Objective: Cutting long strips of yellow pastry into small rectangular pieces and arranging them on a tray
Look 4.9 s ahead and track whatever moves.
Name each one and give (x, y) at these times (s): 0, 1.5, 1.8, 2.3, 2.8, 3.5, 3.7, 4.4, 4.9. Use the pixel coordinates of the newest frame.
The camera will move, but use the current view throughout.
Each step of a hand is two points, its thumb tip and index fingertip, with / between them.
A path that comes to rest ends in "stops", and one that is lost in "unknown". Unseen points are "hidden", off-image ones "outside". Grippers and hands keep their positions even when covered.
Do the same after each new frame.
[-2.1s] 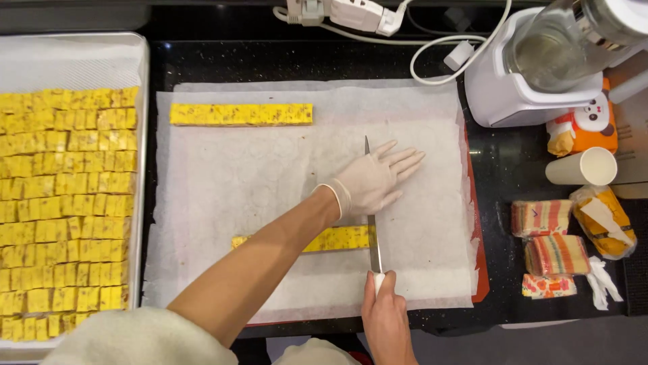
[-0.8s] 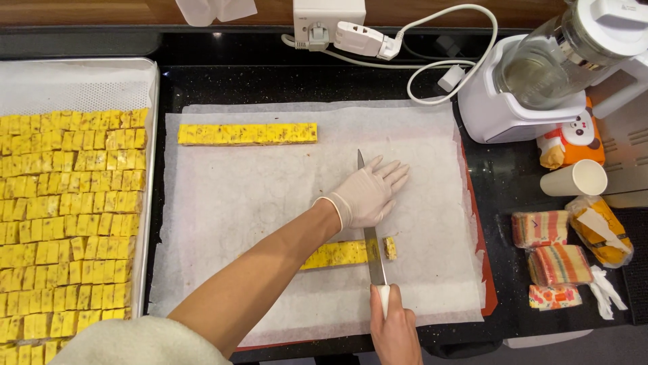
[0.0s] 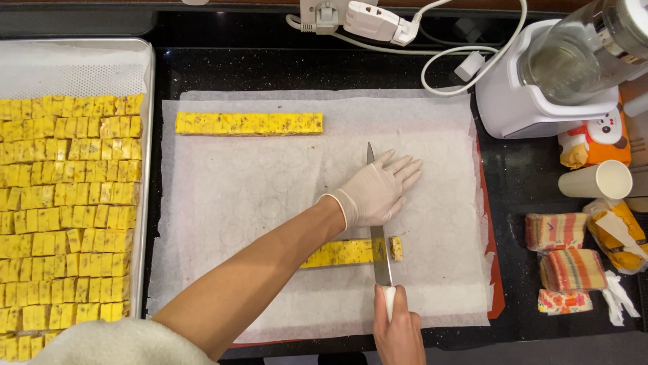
white-handled kitchen knife: (378, 233) (369, 227) (373, 230) (366, 228) stops
left hand: (402, 202)/(420, 172) (391, 200)/(406, 173) (397, 199)/(411, 172) (394, 196)/(406, 168) (390, 199)/(402, 171) (390, 199)/(404, 171) (389, 199)/(403, 171) (381, 204)/(400, 175) (389, 198)/(405, 169)
right hand: (375, 295)/(385, 304) (366, 290)/(377, 301) (370, 294)/(379, 312) (366, 291)/(370, 306) (362, 293)/(369, 306) (360, 293)/(368, 301) (360, 293)/(367, 300) (354, 293)/(370, 293) (358, 293)/(366, 304)

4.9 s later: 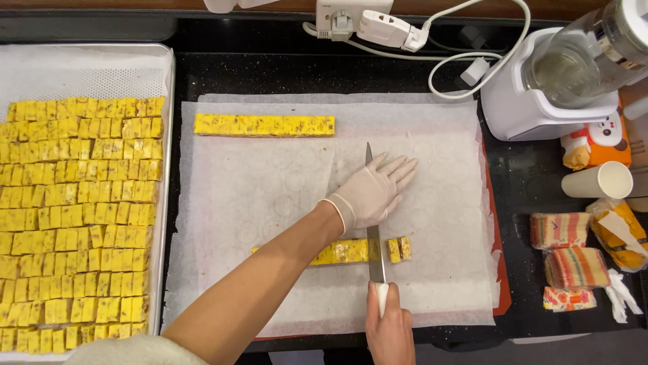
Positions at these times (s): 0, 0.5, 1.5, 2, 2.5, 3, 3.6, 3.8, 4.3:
white-handled kitchen knife: (374, 231) (367, 230) (366, 232) (363, 231) (358, 229) (359, 232) (362, 231) (356, 229) (349, 229)
left hand: (400, 199)/(415, 171) (391, 198)/(405, 171) (388, 201)/(404, 175) (387, 197)/(404, 171) (381, 197)/(396, 171) (381, 202)/(395, 174) (389, 195)/(405, 168) (381, 195)/(397, 168) (373, 198)/(388, 170)
right hand: (370, 290)/(377, 301) (364, 289)/(375, 299) (358, 287)/(371, 292) (357, 289)/(367, 299) (352, 288)/(366, 295) (352, 290)/(366, 293) (355, 288)/(365, 297) (349, 288)/(359, 295) (343, 288)/(356, 296)

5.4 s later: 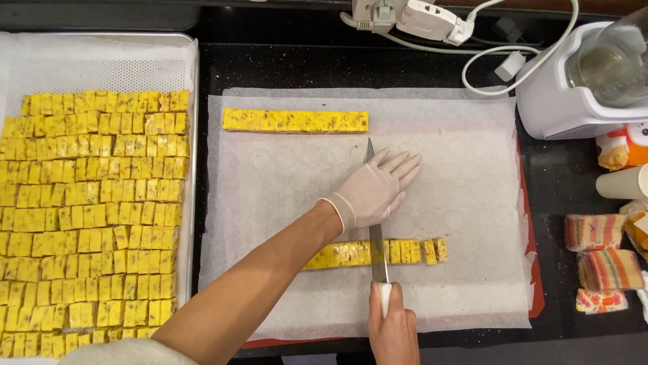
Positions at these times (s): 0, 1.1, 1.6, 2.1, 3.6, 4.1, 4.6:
white-handled kitchen knife: (377, 230) (374, 234) (366, 232) (365, 234) (354, 232) stops
left hand: (404, 195)/(421, 167) (399, 198)/(416, 168) (391, 197)/(408, 167) (388, 200)/(405, 169) (377, 198)/(395, 168) (379, 200)/(396, 172) (373, 196)/(391, 164)
right hand: (371, 291)/(383, 298) (367, 292)/(382, 290) (362, 295)/(374, 298) (359, 294)/(374, 298) (350, 292)/(366, 294) (349, 290)/(362, 293) (347, 294)/(362, 298)

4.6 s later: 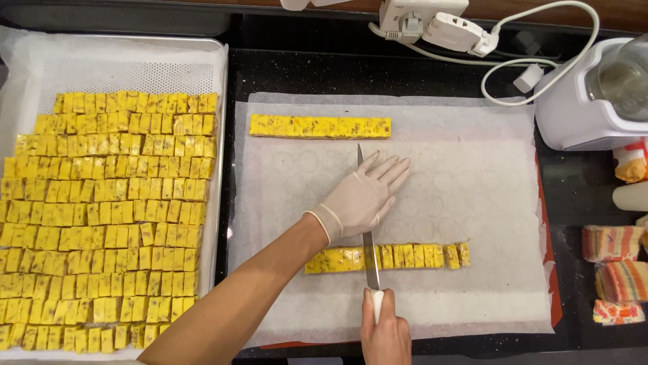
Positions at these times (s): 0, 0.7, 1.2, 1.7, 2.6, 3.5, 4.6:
white-handled kitchen knife: (368, 235) (366, 236) (364, 236) (362, 234) (358, 233) (358, 232) (353, 230)
yellow pastry strip: (335, 261) (335, 261) (335, 261) (335, 261) (335, 261) (335, 261) (317, 262)
left hand: (393, 200)/(411, 169) (390, 200)/(407, 169) (387, 202)/(405, 172) (382, 204)/(398, 178) (382, 198)/(399, 169) (379, 202)/(397, 175) (326, 268)/(321, 227)
right hand: (364, 297)/(378, 301) (360, 297)/(375, 300) (359, 298)/(375, 303) (357, 295)/(373, 292) (354, 293)/(367, 301) (349, 295)/(363, 295) (346, 291)/(354, 301)

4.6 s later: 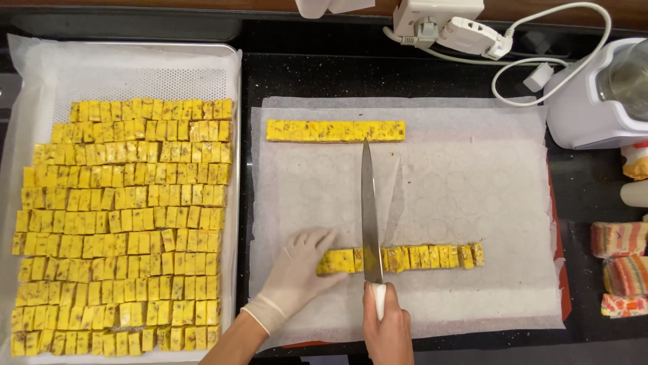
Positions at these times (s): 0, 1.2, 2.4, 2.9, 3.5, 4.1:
white-handled kitchen knife: (371, 230) (338, 244) (337, 240) (349, 244) (351, 263) (315, 273)
yellow pastry strip: (335, 262) (322, 264) (322, 264) (322, 264) (307, 275) (305, 279)
left hand: (347, 269)/(340, 229) (366, 228)/(377, 192) (377, 209)/(391, 175) (364, 206)/(370, 177) (304, 292)/(303, 264) (302, 295)/(305, 273)
right hand: (367, 290)/(373, 299) (334, 305)/(352, 303) (340, 304)/(359, 301) (350, 301)/(361, 315) (346, 325)/(351, 334) (313, 328)/(319, 357)

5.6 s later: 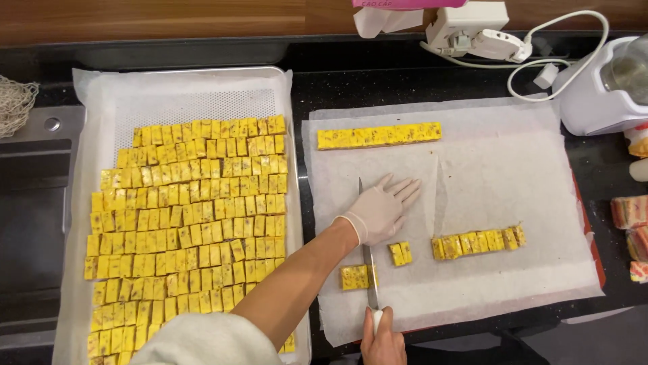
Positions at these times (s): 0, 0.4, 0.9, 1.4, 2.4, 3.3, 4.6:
left hand: (406, 217)/(421, 189) (410, 217)/(422, 189) (419, 218)/(425, 182) (410, 218)/(412, 184) (408, 217)/(410, 185) (360, 294)/(354, 261) (380, 241)/(381, 208)
right hand: (366, 312)/(385, 311) (368, 311)/(380, 315) (368, 319)/(383, 321) (365, 319)/(377, 325) (366, 321)/(379, 328) (370, 317)/(374, 335) (361, 318)/(372, 329)

